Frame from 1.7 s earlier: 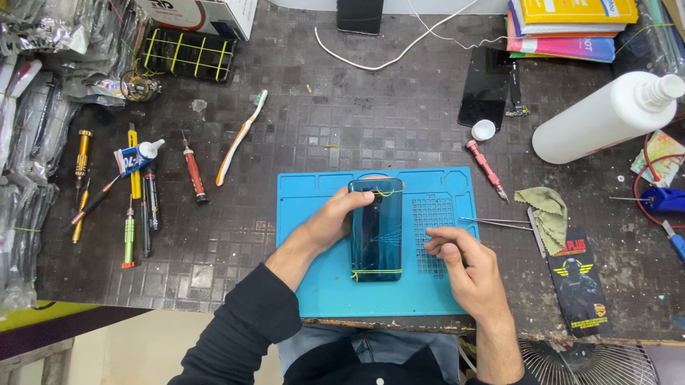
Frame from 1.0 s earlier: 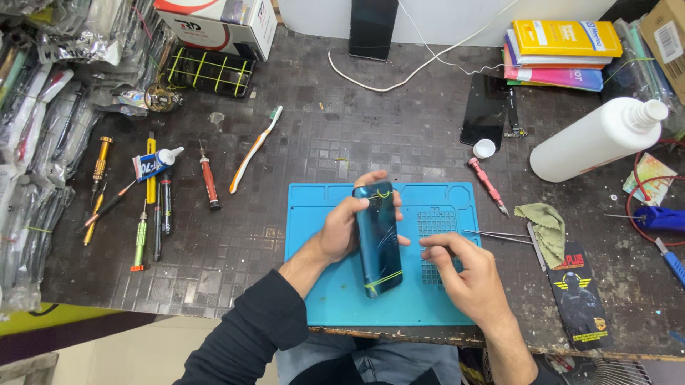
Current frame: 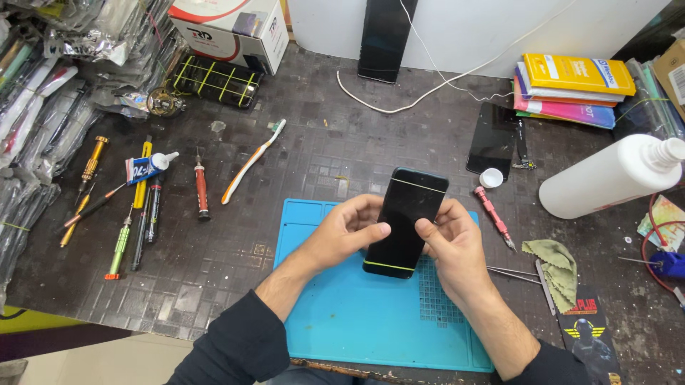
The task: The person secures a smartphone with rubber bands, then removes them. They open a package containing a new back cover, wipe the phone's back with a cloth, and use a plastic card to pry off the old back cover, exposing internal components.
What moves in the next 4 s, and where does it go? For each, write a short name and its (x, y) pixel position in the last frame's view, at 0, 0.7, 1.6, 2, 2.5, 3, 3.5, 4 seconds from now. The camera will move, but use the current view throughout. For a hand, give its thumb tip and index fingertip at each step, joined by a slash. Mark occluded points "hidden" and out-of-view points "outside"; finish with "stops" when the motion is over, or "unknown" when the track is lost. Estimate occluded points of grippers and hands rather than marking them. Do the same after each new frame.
teal smartphone with yellow rubber bands: (406, 222) (405, 222) (407, 256) (387, 248) (376, 236) (379, 244) (382, 246) (383, 250)
left hand: (386, 229)/(394, 208) (379, 228)/(391, 217) (372, 220)/(435, 278) (385, 252)/(391, 237) (374, 243)/(379, 223) (378, 238)/(412, 231) (354, 225)/(411, 224) (360, 232)/(409, 227)
right hand: (421, 221)/(424, 215) (459, 201)/(441, 186) (482, 203)/(434, 209) (480, 199)/(429, 220) (464, 205)/(418, 229) (458, 209)/(414, 234) (457, 210)/(417, 231) (456, 211)/(420, 235)

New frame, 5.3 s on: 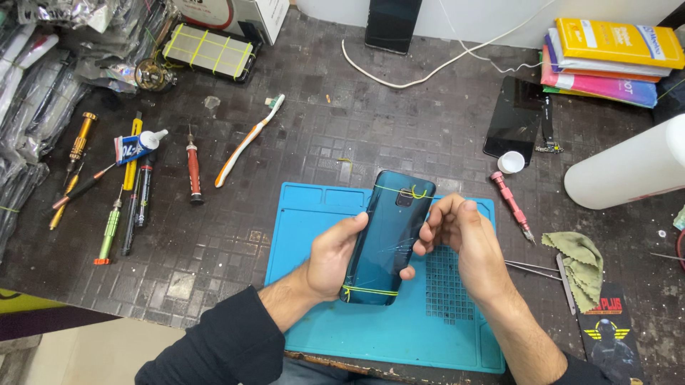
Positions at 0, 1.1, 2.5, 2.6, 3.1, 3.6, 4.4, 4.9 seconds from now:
teal smartphone with yellow rubber bands: (389, 237) (389, 240) (390, 247) (395, 250) (390, 246) (384, 243) (404, 272) (399, 257)
left hand: (364, 209)/(419, 217) (375, 224)/(421, 216) (376, 232)/(414, 208) (378, 238)/(413, 204) (371, 219)/(415, 200) (361, 210)/(419, 200) (384, 284)/(432, 223) (384, 272)/(418, 204)
right hand: (472, 196)/(433, 227) (465, 198)/(429, 223) (456, 200)/(424, 223) (458, 201)/(423, 223) (462, 201)/(426, 222) (465, 204)/(426, 226) (454, 205)/(422, 231) (449, 210)/(420, 235)

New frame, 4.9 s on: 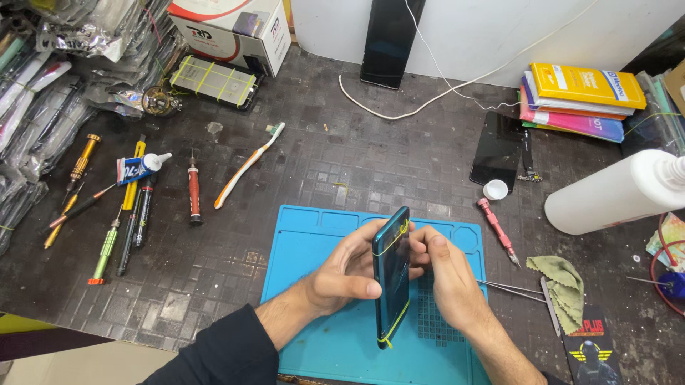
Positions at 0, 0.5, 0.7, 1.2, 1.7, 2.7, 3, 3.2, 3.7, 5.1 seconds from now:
teal smartphone with yellow rubber bands: (393, 277) (396, 279) (402, 290) (383, 256) (374, 262) (378, 266) (378, 265) (382, 270) (381, 269) (377, 274)
left hand: (380, 290)/(411, 226) (383, 297)/(412, 234) (385, 318)/(421, 247) (383, 233)/(379, 216) (391, 245)/(385, 219) (379, 247)/(389, 228) (376, 245)/(389, 228) (372, 246)/(392, 232) (372, 244)/(392, 236) (364, 229)/(413, 251)
right hand: (440, 233)/(413, 257) (439, 234)/(404, 256) (437, 233)/(408, 259) (419, 252)/(401, 252) (406, 256)/(408, 276) (406, 255)/(411, 274) (414, 252)/(412, 275) (425, 252)/(406, 272) (434, 258)/(404, 271) (478, 256)/(433, 270)

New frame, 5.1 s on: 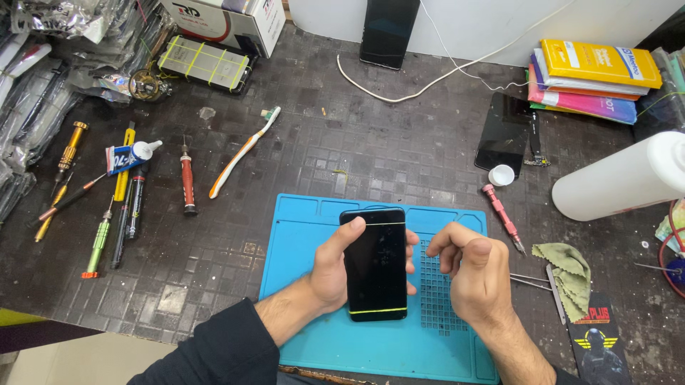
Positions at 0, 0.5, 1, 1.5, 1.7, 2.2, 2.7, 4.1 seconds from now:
left hand: (360, 218)/(412, 238) (350, 210)/(407, 225) (360, 211)/(411, 234) (364, 214)/(411, 236) (370, 229)/(413, 240) (369, 239)/(412, 243) (360, 227)/(416, 238) (358, 215)/(420, 245)
right hand: (481, 245)/(433, 258) (442, 244)/(419, 252) (424, 231)/(422, 213) (422, 238)/(418, 216) (423, 237)/(419, 216) (425, 236)/(422, 219) (430, 232)/(424, 220) (429, 233)/(426, 223)

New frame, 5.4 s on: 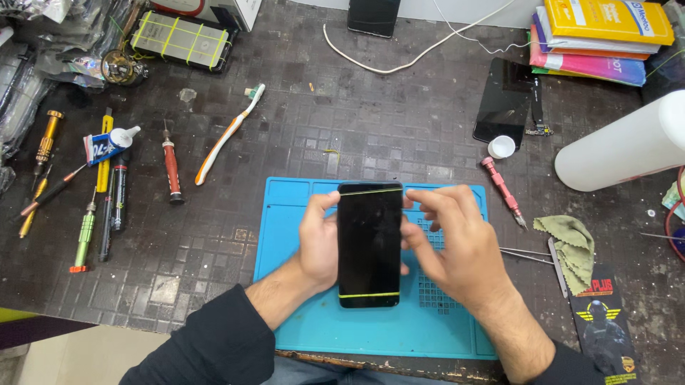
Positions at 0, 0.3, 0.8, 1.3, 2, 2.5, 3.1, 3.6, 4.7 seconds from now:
teal smartphone with yellow rubber bands: (370, 245) (333, 217) (337, 216) (331, 213) (366, 208) (367, 211) (390, 232) (395, 269) (403, 283)
left hand: (336, 190)/(401, 202) (274, 167)/(351, 161) (286, 167)/(357, 165) (292, 176)/(325, 166) (349, 185)/(346, 165) (354, 190)/(364, 176) (381, 211)/(386, 201) (388, 231)/(383, 231) (400, 269)/(381, 251)
right hand: (406, 224)/(415, 192) (364, 265)/(359, 240) (356, 280)/(355, 264) (356, 279)/(366, 226) (380, 243)/(391, 214) (379, 255)/(389, 204) (421, 212)/(432, 231) (430, 216)/(411, 229) (408, 254)/(422, 255)

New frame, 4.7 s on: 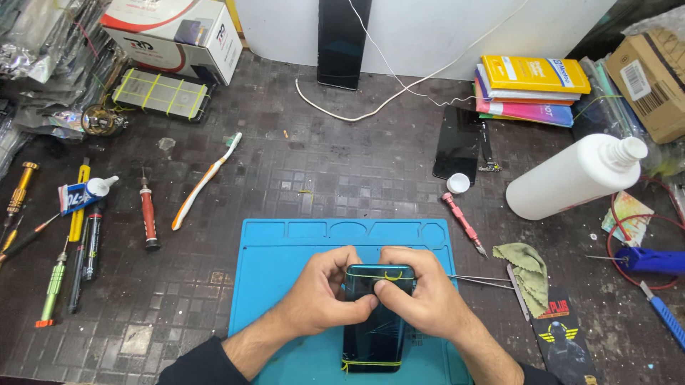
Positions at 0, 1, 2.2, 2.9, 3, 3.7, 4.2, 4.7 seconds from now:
teal smartphone with yellow rubber bands: (377, 318) (372, 307) (371, 306) (403, 265) (405, 263) (441, 216) (509, 226) (552, 293)
left hand: (373, 304)/(356, 288) (371, 283)/(358, 273) (339, 255)/(353, 267) (382, 299)/(402, 282) (378, 297)/(399, 290) (352, 257)/(387, 307) stops
right hand: (380, 289)/(393, 290) (386, 265)/(375, 257) (387, 254)/(373, 256) (459, 213)/(444, 205) (464, 219)/(434, 201) (477, 227)/(437, 208) (543, 229)/(484, 220) (559, 353)/(568, 268)

